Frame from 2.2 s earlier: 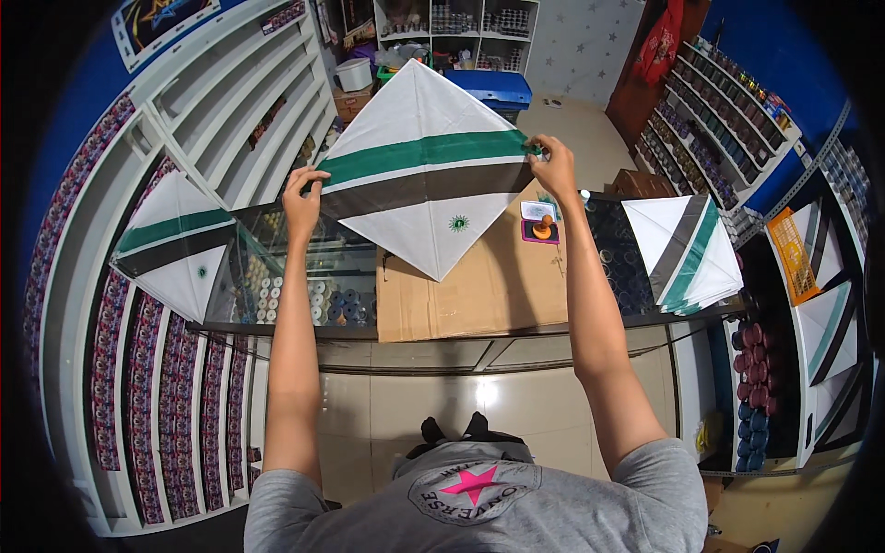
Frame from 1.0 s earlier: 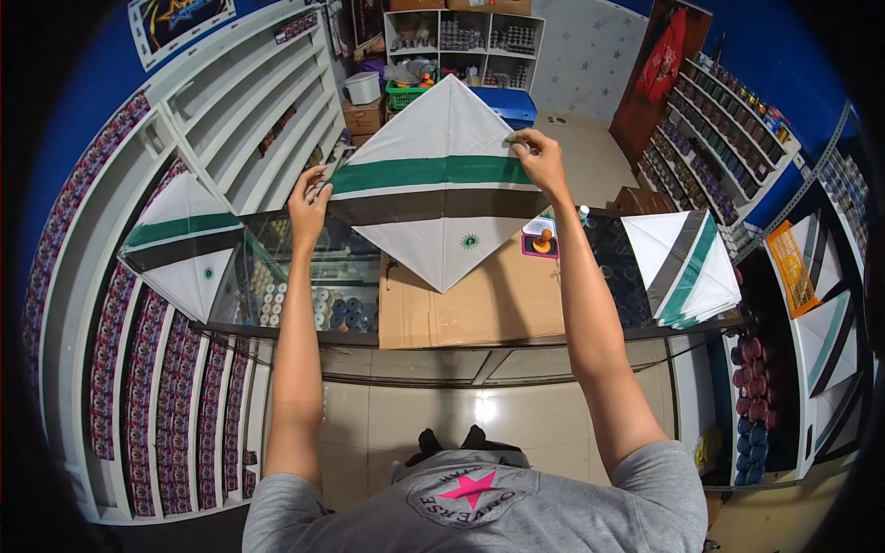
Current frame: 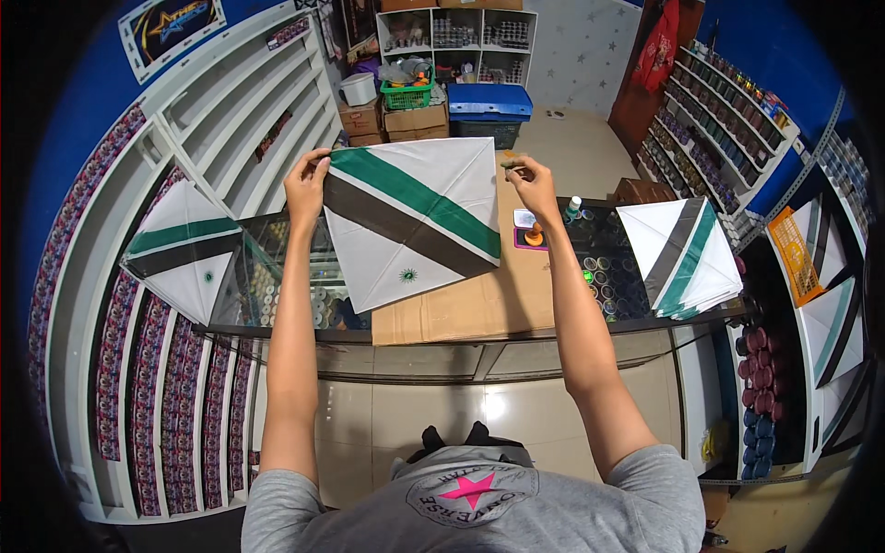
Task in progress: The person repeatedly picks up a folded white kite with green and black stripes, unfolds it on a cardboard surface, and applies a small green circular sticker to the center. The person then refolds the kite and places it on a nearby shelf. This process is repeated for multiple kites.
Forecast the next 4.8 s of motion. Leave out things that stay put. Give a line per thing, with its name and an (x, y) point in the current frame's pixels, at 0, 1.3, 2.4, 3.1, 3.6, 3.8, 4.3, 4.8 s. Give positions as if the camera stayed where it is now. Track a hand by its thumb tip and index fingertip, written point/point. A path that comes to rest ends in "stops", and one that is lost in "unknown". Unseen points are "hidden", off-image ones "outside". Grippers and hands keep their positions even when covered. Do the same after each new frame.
white striped kite with green emblem: (413, 218) (348, 227) (262, 257) (226, 262) (207, 258) (205, 255) (195, 248) (192, 251)
left hand: (327, 159)/(328, 152) (250, 197)/(249, 188) (179, 255)/(176, 244) (151, 264)/(150, 255) (142, 269)/(142, 261) stops
right hand: (508, 173)/(505, 166) (424, 150)/(417, 143) (301, 180)/(298, 174) (254, 185)/(254, 177) (229, 182)/(227, 177) (227, 178)/(225, 176) (210, 175)/(208, 174) (203, 180)/(202, 179)

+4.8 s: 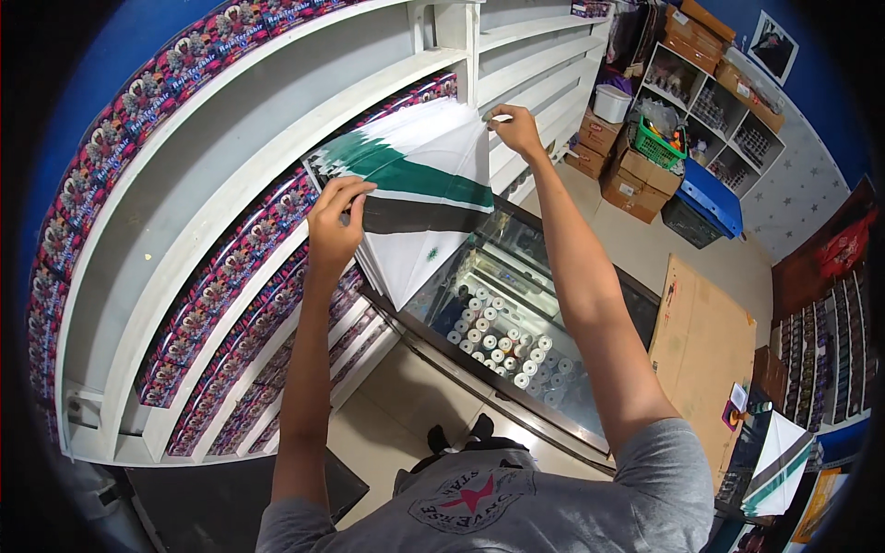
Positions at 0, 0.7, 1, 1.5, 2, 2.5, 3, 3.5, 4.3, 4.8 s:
left hand: (362, 197)/(372, 185) (360, 204)/(366, 188) (361, 206)/(366, 190) (459, 256)/(468, 241) (581, 336)/(592, 319) (646, 392)/(658, 375) (659, 414)/(673, 400) (598, 495)/(605, 493) (535, 513)/(534, 512) (537, 513)/(537, 512)
right hand: (490, 123)/(486, 119) (495, 129)/(490, 119) (515, 145)/(514, 133) (577, 262)/(590, 248) (661, 377)/(677, 366) (696, 431)/(709, 421) (697, 452)/(711, 444) (615, 521)/(625, 517) outside outside

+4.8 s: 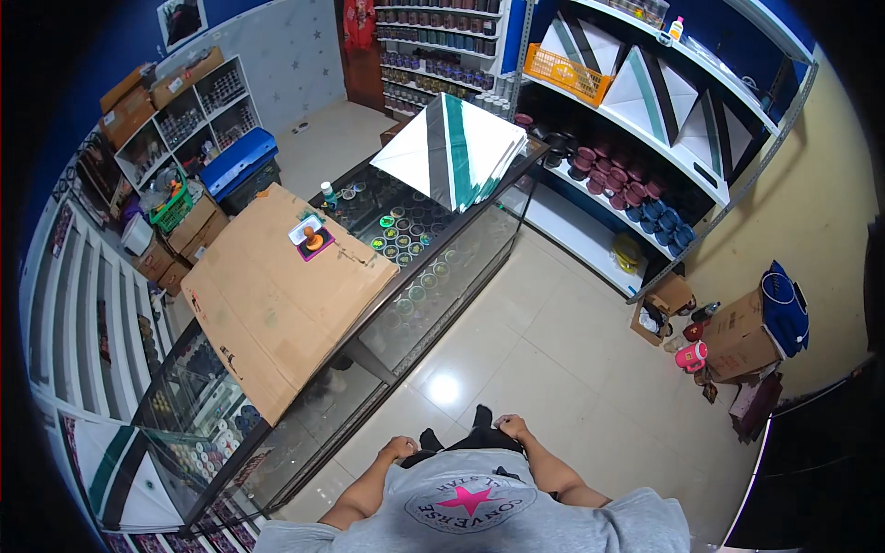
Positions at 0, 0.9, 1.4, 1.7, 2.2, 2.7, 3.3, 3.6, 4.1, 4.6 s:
left hand: (414, 451)/(417, 449) (454, 397)/(455, 397) (438, 394)/(441, 396) (436, 381)/(439, 383) (466, 330)/(465, 327) (484, 210)/(480, 204) (460, 139)/(453, 126) (453, 140)/(446, 126) (411, 178)/(399, 166) (406, 193)/(396, 182)
right hand: (499, 425)/(494, 424) (535, 379)/(531, 380) (527, 369)/(522, 369) (527, 358)/(522, 358) (534, 298)/(529, 299) (523, 200)/(521, 193) (513, 127)/(514, 114) (510, 130)/(511, 116) (501, 146)/(501, 132) (499, 142)/(498, 132)

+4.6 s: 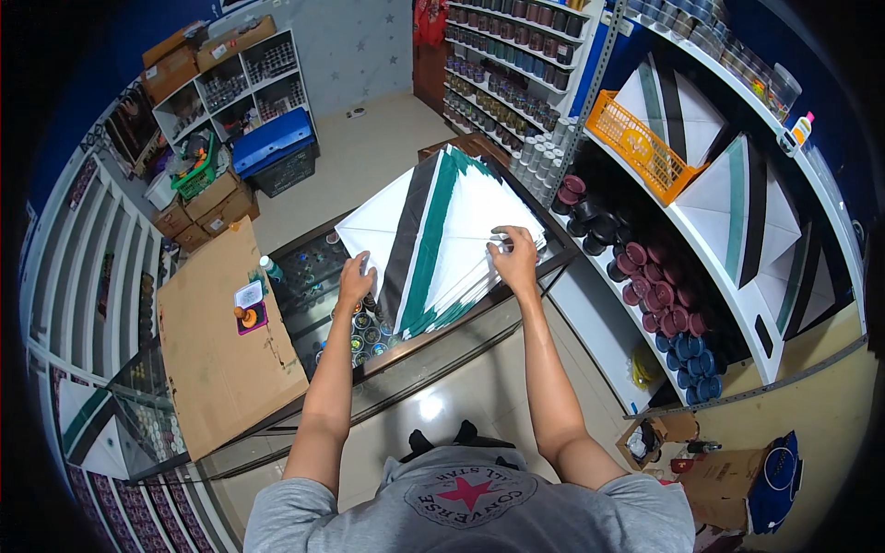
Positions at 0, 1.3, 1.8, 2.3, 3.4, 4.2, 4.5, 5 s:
white kite with green and black stripes: (422, 238) (419, 233) (411, 222) (405, 218) (380, 221) (360, 235) (354, 245) (337, 264)
left hand: (372, 270)/(366, 253) (334, 242)/(326, 231) (299, 225)/(295, 218) (279, 243)/(278, 238) (254, 262)/(253, 257) (239, 277)/(238, 272) (235, 288)/(234, 283) (220, 321)/(218, 315)
right hand: (491, 247)/(495, 232) (496, 238)/(493, 228) (504, 232)/(501, 220) (499, 211)/(501, 199) (480, 204)/(480, 192) (461, 214)/(463, 201) (454, 221)/(455, 209) (438, 232)/(437, 219)

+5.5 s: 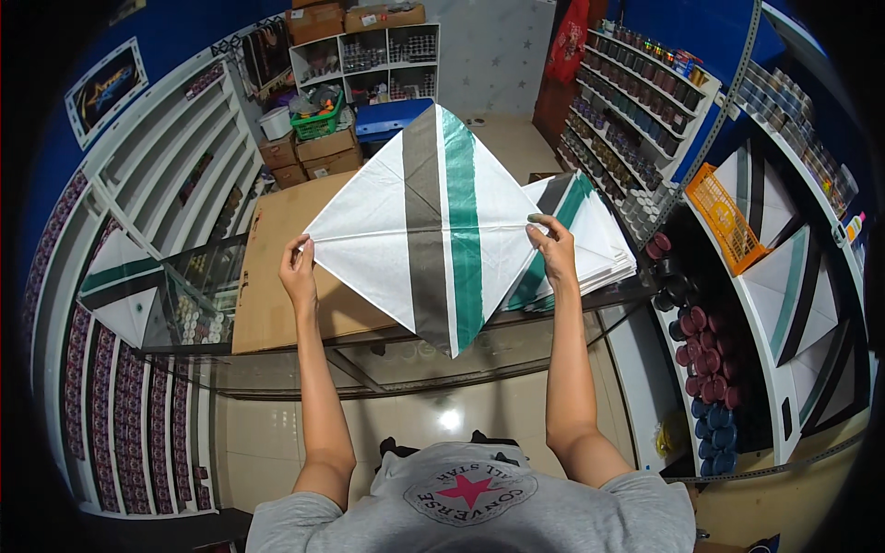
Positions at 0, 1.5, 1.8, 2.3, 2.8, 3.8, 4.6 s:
white kite with green and black stripes: (436, 231) (323, 260) (316, 253) (276, 245) (252, 248) (260, 233) (267, 220)
left hand: (308, 242)/(306, 237) (228, 280)/(227, 274) (222, 277)/(222, 272) (199, 268)/(199, 264) (188, 269)/(188, 264) (195, 262)/(194, 257) (201, 259)/(200, 254)
right hand: (527, 229)/(528, 219) (411, 252)/(414, 241) (404, 245)/(408, 235) (358, 233)/(362, 222) (323, 238)/(326, 227) (331, 216)/(334, 205) (323, 228)/(325, 215)

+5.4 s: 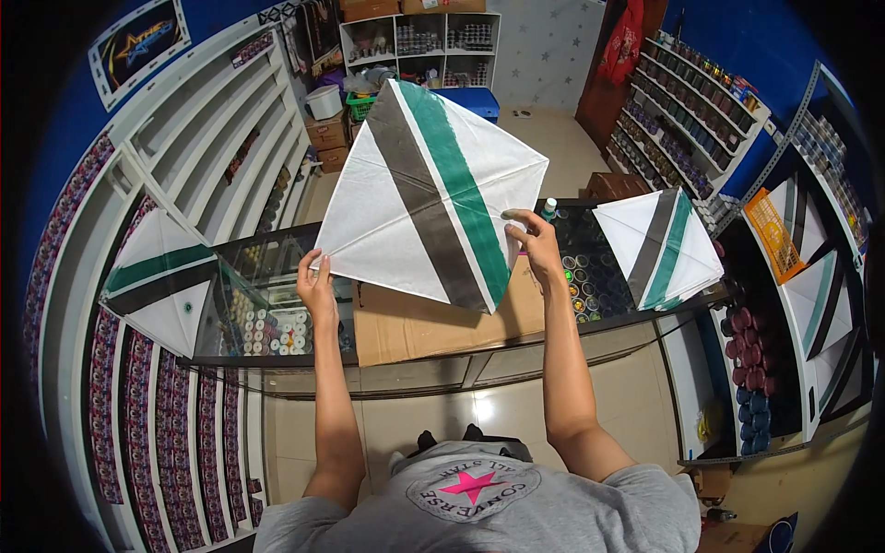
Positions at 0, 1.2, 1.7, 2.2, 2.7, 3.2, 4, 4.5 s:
white kite with green and black stripes: (433, 202) (422, 229) (414, 222) (403, 213) (398, 219) (400, 239) (387, 264) (392, 268)
left hand: (326, 258)/(320, 252) (336, 149)/(339, 142) (320, 139)/(320, 131) (297, 145)/(294, 137) (289, 174)/(286, 165) (295, 231)/(292, 223) (298, 274)/(296, 266) (313, 284)/(309, 273)
right hand: (507, 231)/(504, 217) (498, 242)/(493, 227) (501, 243)/(496, 232) (509, 257)/(505, 242) (513, 255)/(509, 241) (512, 238)/(508, 228) (482, 236)/(472, 229) (477, 240)/(470, 233)

